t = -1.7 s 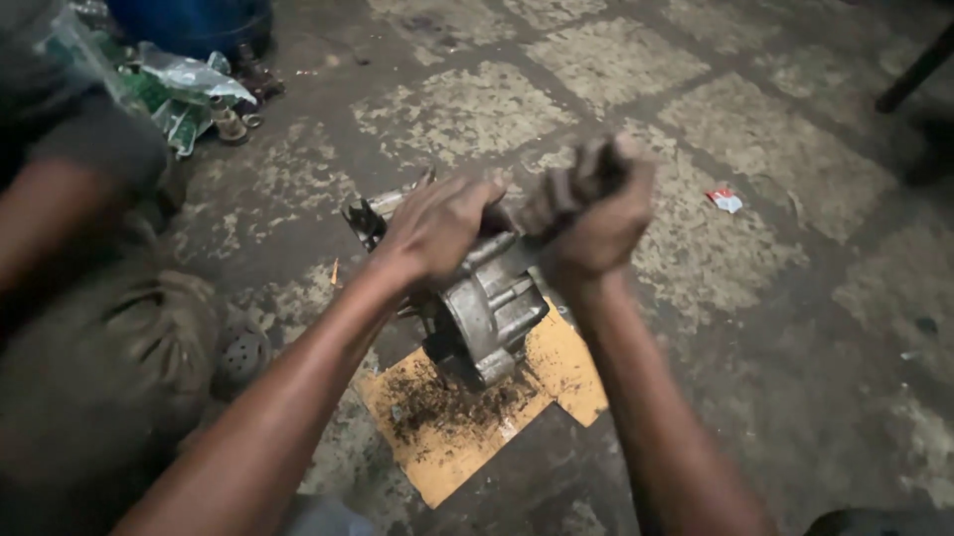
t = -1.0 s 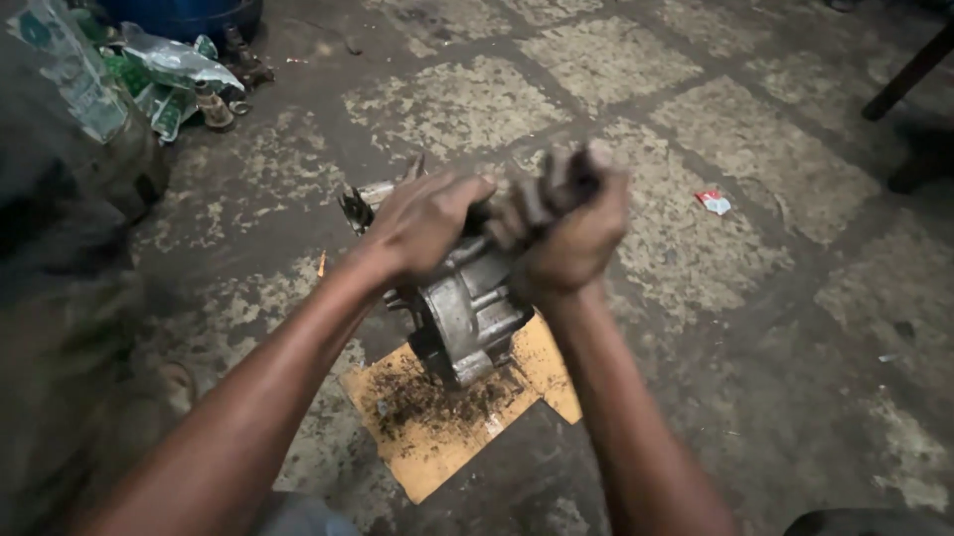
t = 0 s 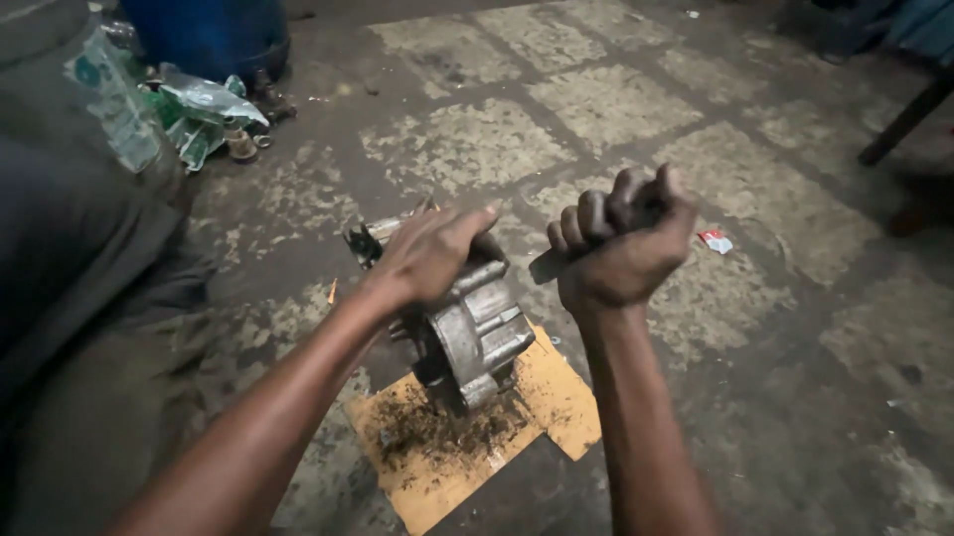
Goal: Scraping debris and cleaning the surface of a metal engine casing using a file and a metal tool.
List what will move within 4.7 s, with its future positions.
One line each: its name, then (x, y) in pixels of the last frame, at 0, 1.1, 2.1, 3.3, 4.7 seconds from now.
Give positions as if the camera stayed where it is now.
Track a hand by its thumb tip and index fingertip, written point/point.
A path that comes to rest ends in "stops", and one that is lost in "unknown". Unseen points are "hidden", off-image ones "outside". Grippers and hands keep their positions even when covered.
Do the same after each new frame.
metal engine casing: (455, 316) (459, 322) (422, 338) (479, 328) (453, 329)
flat metal scraper blade: (574, 250) (542, 299) (588, 299) (544, 250) hidden
left hand: (478, 220)/(481, 261) (493, 247)/(490, 274) (493, 281)/(483, 304) (450, 295)/(459, 253) (454, 277)/(438, 255)
right hand: (683, 171)/(637, 224) (642, 215)/(597, 266) (680, 235)/(644, 277) (641, 164)/(585, 208) (464, 150)/(457, 170)

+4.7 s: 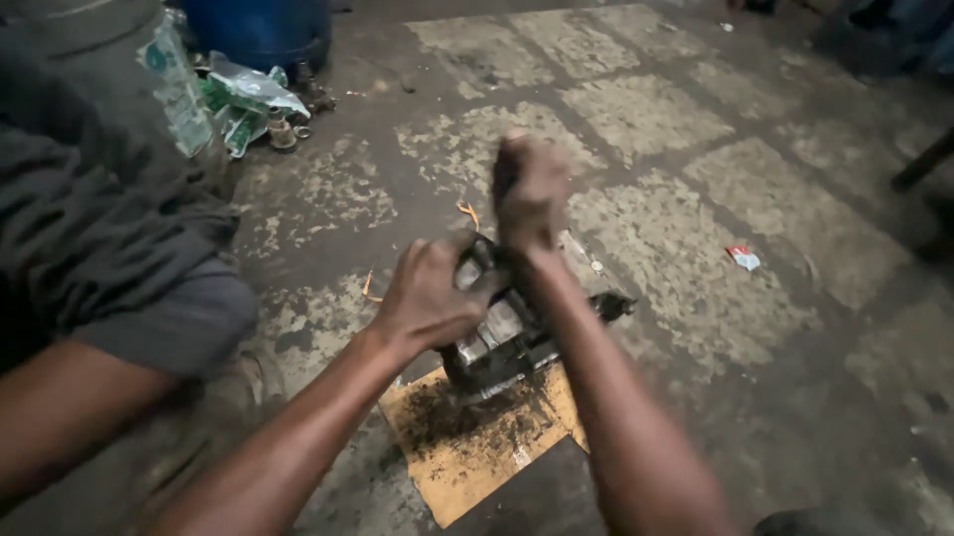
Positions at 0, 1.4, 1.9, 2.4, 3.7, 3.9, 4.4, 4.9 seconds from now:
metal engine casing: (499, 325) (504, 316) (503, 325) (516, 323) (536, 322) (535, 315) (526, 324) (529, 326)
flat metal scraper blade: hidden (549, 216) (549, 224) (548, 212) (575, 212) (579, 200) (555, 212) (569, 208)
left hand: (505, 274)/(488, 253) (498, 278)/(488, 265) (501, 280)/(482, 233) (520, 286)/(505, 253) (514, 285)/(494, 278) (519, 286)/(497, 278) (506, 282)/(496, 269) (518, 290)/(501, 288)
right hand: (528, 153)/(515, 172) (588, 132)/(569, 173) (592, 141)/(571, 196) (630, 116)/(585, 162) (542, 231)/(558, 230) (561, 220)/(567, 225) (531, 238)/(569, 241) (541, 225)/(559, 245)

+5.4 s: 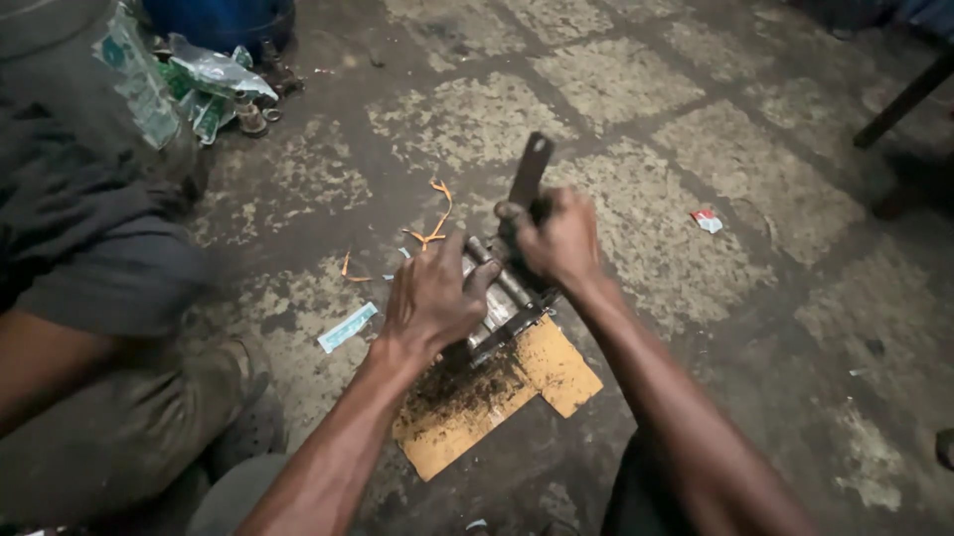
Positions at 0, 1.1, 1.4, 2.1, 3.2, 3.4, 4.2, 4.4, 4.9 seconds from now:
metal engine casing: (496, 301) (489, 304) (489, 304) (482, 303) (470, 303) (470, 303) (484, 285) stops
flat metal scraper blade: (525, 185) (514, 201) (512, 195) (497, 204) (502, 214) (510, 204) (539, 176) (500, 162) (490, 131)
left hand: (488, 267)/(469, 258) (474, 264)/(463, 250) (475, 268)/(460, 234) (464, 265)/(454, 251) (450, 244)/(451, 241) (449, 235)/(448, 239) (450, 225)/(448, 250) (447, 218)/(447, 270) (428, 207)/(444, 271)
right hand: (508, 208)/(514, 210) (502, 225)/(505, 216) (502, 222)/(503, 214) (509, 221)/(490, 218) (497, 242)/(512, 230) (494, 228)/(498, 227) (506, 202)/(505, 210) (486, 209)/(492, 207) (478, 186)/(485, 177)

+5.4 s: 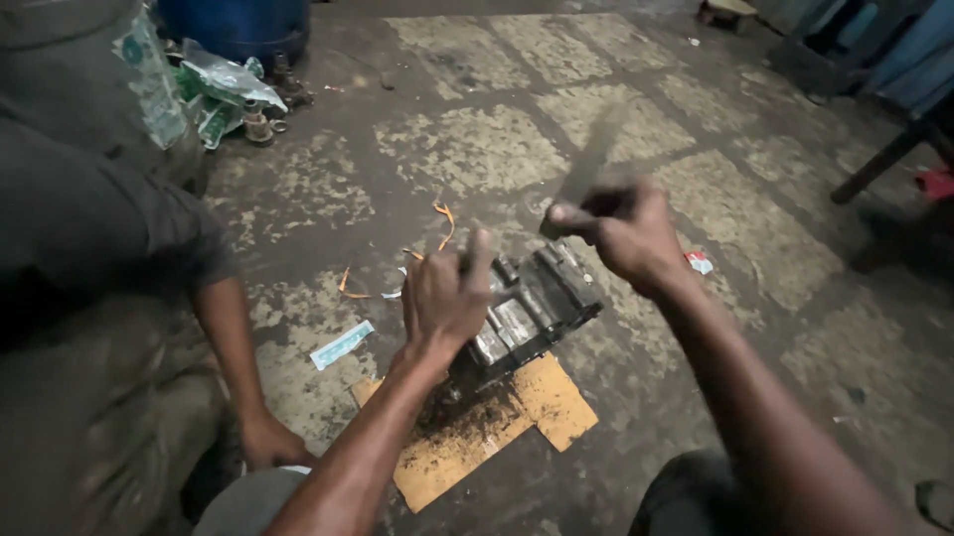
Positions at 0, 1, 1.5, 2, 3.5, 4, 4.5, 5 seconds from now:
metal engine casing: (514, 317) (512, 323) (510, 346) (527, 346) (533, 320) (528, 333) (511, 340) (503, 330)
flat metal scraper blade: (584, 171) (508, 206) (482, 238) (493, 220) (585, 207) (546, 240) (530, 251) (556, 249)
left hand: (473, 232)/(470, 291) (484, 271)/(488, 274) (496, 278)/(496, 275) (505, 287)/(513, 276) (516, 271)/(518, 290) (508, 269)/(512, 286) (479, 231)/(494, 291) (447, 222)/(483, 278)
right hand: (554, 213)/(560, 212) (519, 252)/(518, 241) (527, 281)/(525, 275) (536, 273)/(529, 266) (553, 236)/(554, 242) (531, 264)/(537, 257) (519, 284)/(522, 271) (512, 303)/(516, 289)

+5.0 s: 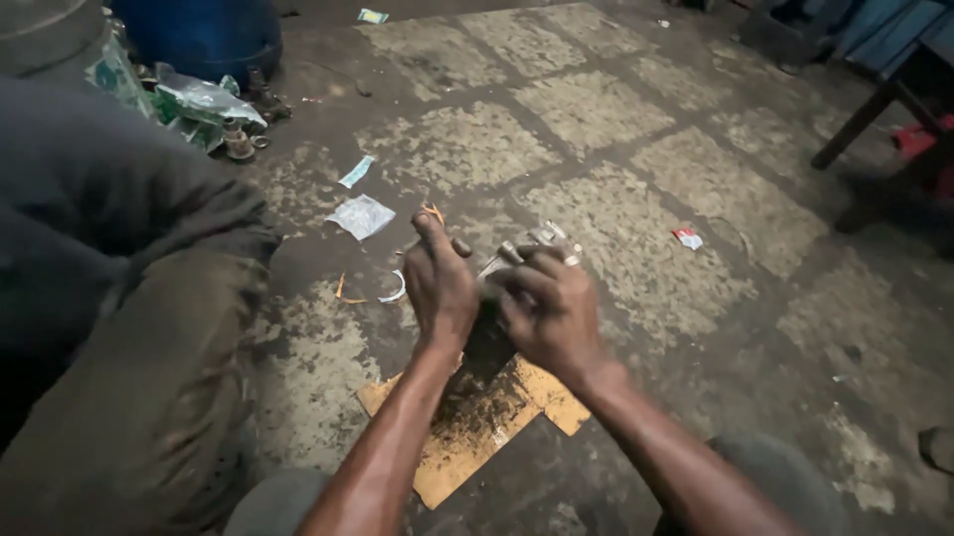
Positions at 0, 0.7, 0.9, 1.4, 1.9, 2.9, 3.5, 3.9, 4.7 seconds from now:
metal engine casing: (489, 316) (465, 301) (454, 301) (436, 321) (434, 332) (426, 339) (427, 331) (420, 327) (414, 335)
flat metal scraper blade: (533, 231) (564, 225) (568, 222) (586, 219) (537, 244) (550, 245) (511, 230) (495, 207) (504, 209)
left hand: (421, 216)/(464, 268) (481, 319)/(412, 222) (449, 315)/(400, 238) (456, 345)/(404, 247) (482, 332)/(443, 231) (487, 336)/(427, 247) (487, 339)/(425, 241) (469, 321)/(432, 243) (488, 327)/(452, 258)
right hand: (494, 288)/(496, 274) (530, 259)/(541, 259) (528, 250)/(557, 244) (536, 243)/(546, 257) (514, 277)/(520, 279) (520, 281)/(524, 273) (500, 255)/(506, 251) (472, 231)/(485, 233) (479, 239)/(493, 236)

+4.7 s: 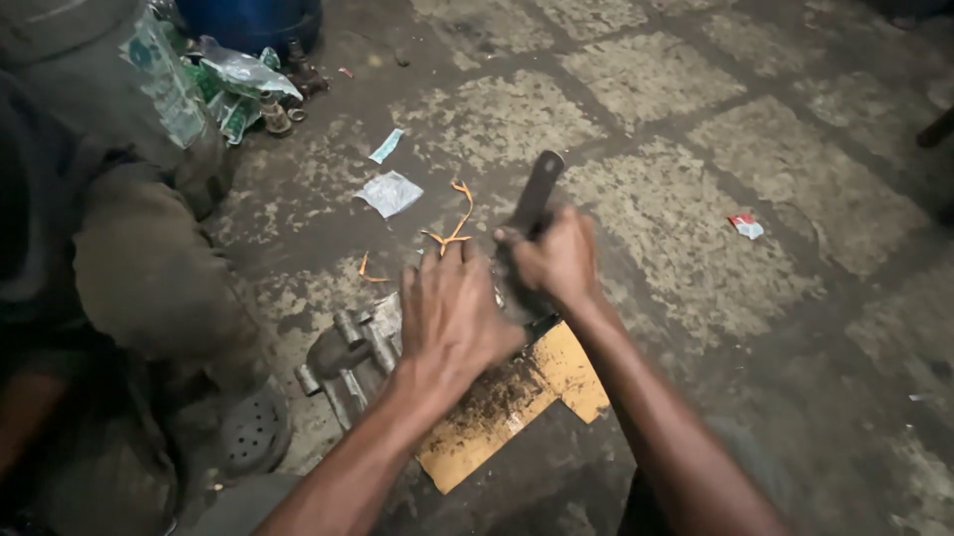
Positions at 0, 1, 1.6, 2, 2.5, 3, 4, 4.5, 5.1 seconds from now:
flat metal scraper blade: (531, 201) (532, 202) (536, 217) (540, 210) (578, 206) (557, 214) (555, 197) (539, 206) (555, 211)
left hand: (503, 328)/(470, 252) (514, 323)/(469, 242) (501, 322)/(470, 243) (503, 332)/(473, 238) (497, 339)/(463, 233) (483, 329)/(464, 243) (481, 318)/(463, 246) (489, 324)/(466, 254) (480, 318)/(463, 243)
right hand: (501, 232)/(517, 229) (499, 234)/(524, 226) (509, 244)/(530, 238) (514, 242)/(541, 243) (537, 229)/(546, 226) (525, 243)/(546, 245) (525, 224)/(531, 238) (507, 239)/(529, 247) (530, 243)/(541, 246)

